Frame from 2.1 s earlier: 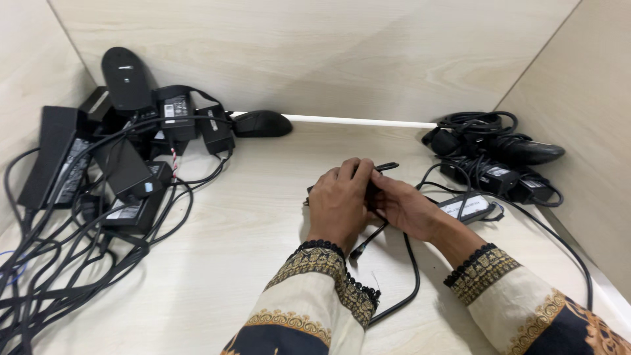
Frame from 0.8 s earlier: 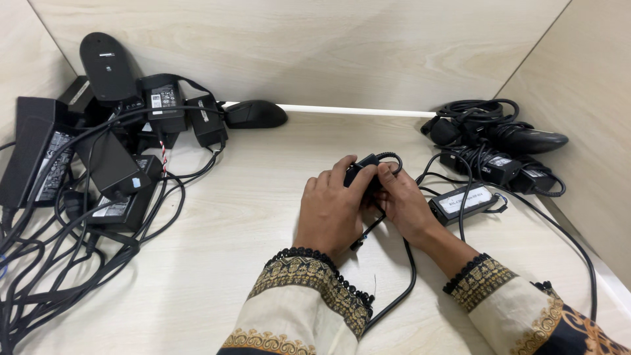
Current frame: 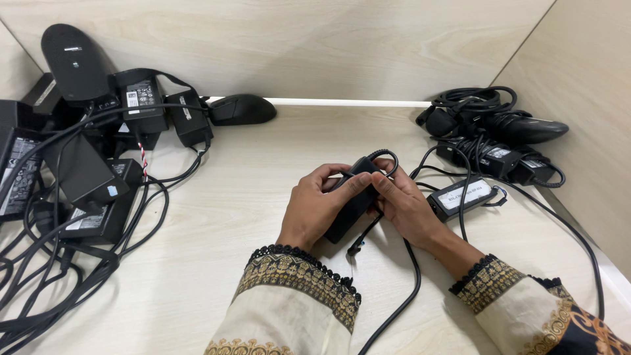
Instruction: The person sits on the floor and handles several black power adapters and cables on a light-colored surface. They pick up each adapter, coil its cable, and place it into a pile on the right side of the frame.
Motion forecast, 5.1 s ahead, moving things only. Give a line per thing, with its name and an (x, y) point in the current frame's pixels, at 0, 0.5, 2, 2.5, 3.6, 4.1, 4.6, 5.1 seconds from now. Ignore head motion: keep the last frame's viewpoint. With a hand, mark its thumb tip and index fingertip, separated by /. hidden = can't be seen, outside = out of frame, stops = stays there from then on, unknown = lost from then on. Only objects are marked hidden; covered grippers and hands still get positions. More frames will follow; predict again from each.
black power adapter with cable: (351, 199) (354, 200) (354, 175) (353, 178) (342, 180) (343, 166) (313, 147) (342, 157)
left hand: (366, 178)/(352, 175) (375, 190)/(364, 193) (363, 196)/(348, 156) (361, 187)/(355, 157) (360, 197)/(333, 172) (362, 187)/(325, 161) (326, 162)/(289, 138) (335, 180)/(317, 148)
right hand: (381, 174)/(366, 169) (383, 179)/(371, 171) (368, 179)/(367, 196) (375, 183)/(363, 185) (372, 181)/(360, 179) (367, 173)/(365, 169) (343, 169)/(338, 170) (351, 194)/(350, 185)

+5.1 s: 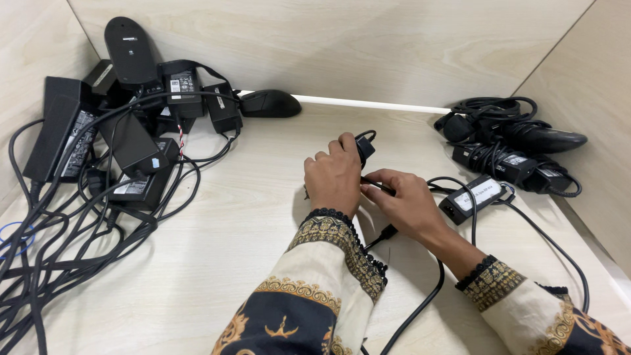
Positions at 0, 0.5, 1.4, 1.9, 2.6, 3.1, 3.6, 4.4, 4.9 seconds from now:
black power adapter with cable: (361, 153) (365, 158) (354, 181) (362, 171) (374, 177) (369, 169) (358, 167) (362, 189) (361, 183)
left hand: (352, 175)/(338, 143) (366, 188)/(348, 143) (362, 183)/(338, 156) (370, 190)/(346, 156) (386, 194)/(359, 162) (383, 189)/(367, 162) (383, 185)/(346, 139) (377, 183)/(358, 157) (385, 194)/(354, 159)
right hand: (367, 187)/(367, 180) (372, 178)/(368, 195) (379, 179)/(371, 192) (381, 174)/(372, 191) (397, 174)/(378, 179) (392, 181)/(381, 167) (380, 179)/(375, 189) (387, 180)/(368, 177) (383, 173)/(375, 191)

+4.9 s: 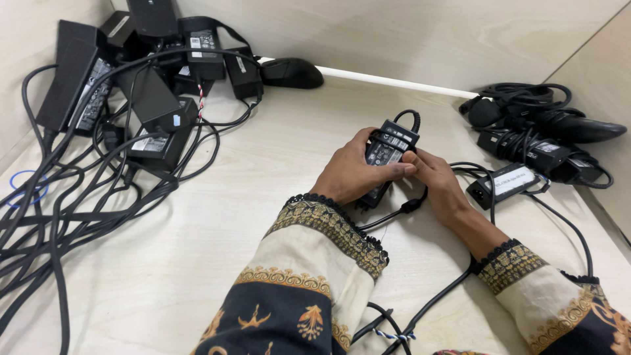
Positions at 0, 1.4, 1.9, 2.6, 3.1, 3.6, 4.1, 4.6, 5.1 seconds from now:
black power adapter with cable: (385, 160) (390, 153) (376, 139) (385, 141) (402, 142) (401, 134) (387, 135) (389, 148) (376, 139)
left hand: (411, 172)/(378, 134) (399, 179)/(388, 143) (350, 167)/(354, 111) (398, 164)/(362, 148) (401, 169)/(380, 139) (406, 145)/(392, 139) (391, 160)/(370, 117) (394, 172)/(373, 146) (374, 163)/(355, 139)
right hand: (409, 150)/(397, 169) (416, 148)/(401, 168) (386, 158)/(385, 171) (414, 148)/(395, 171) (410, 153)/(400, 161) (414, 144)/(404, 155) (393, 165)/(389, 154) (409, 158)/(395, 159) (385, 158)/(390, 161)

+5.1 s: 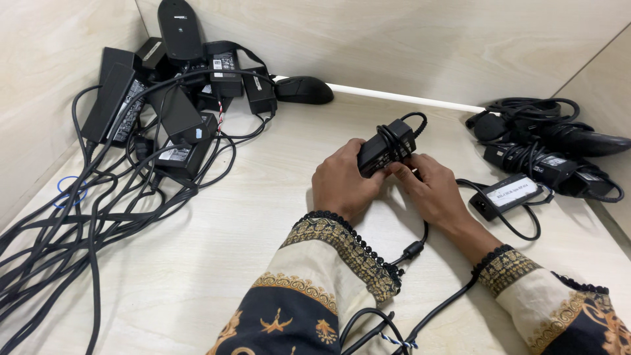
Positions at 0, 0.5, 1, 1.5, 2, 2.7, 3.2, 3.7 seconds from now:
black power adapter with cable: (385, 149) (391, 155) (393, 149) (390, 155) (395, 156) (392, 155) (393, 149) (390, 149)
left hand: (383, 171)/(365, 149) (387, 176)/(374, 152) (402, 167)/(378, 162) (390, 183)/(365, 149) (401, 178)/(380, 171) (364, 178)/(372, 149) (398, 175)/(375, 167) (382, 178)/(369, 135)
right hand: (394, 166)/(399, 170) (403, 163)/(401, 180) (414, 162)/(397, 159) (407, 155)/(401, 180) (425, 152)/(402, 169) (400, 158)/(395, 177) (406, 153)/(401, 168) (396, 147)/(390, 173)

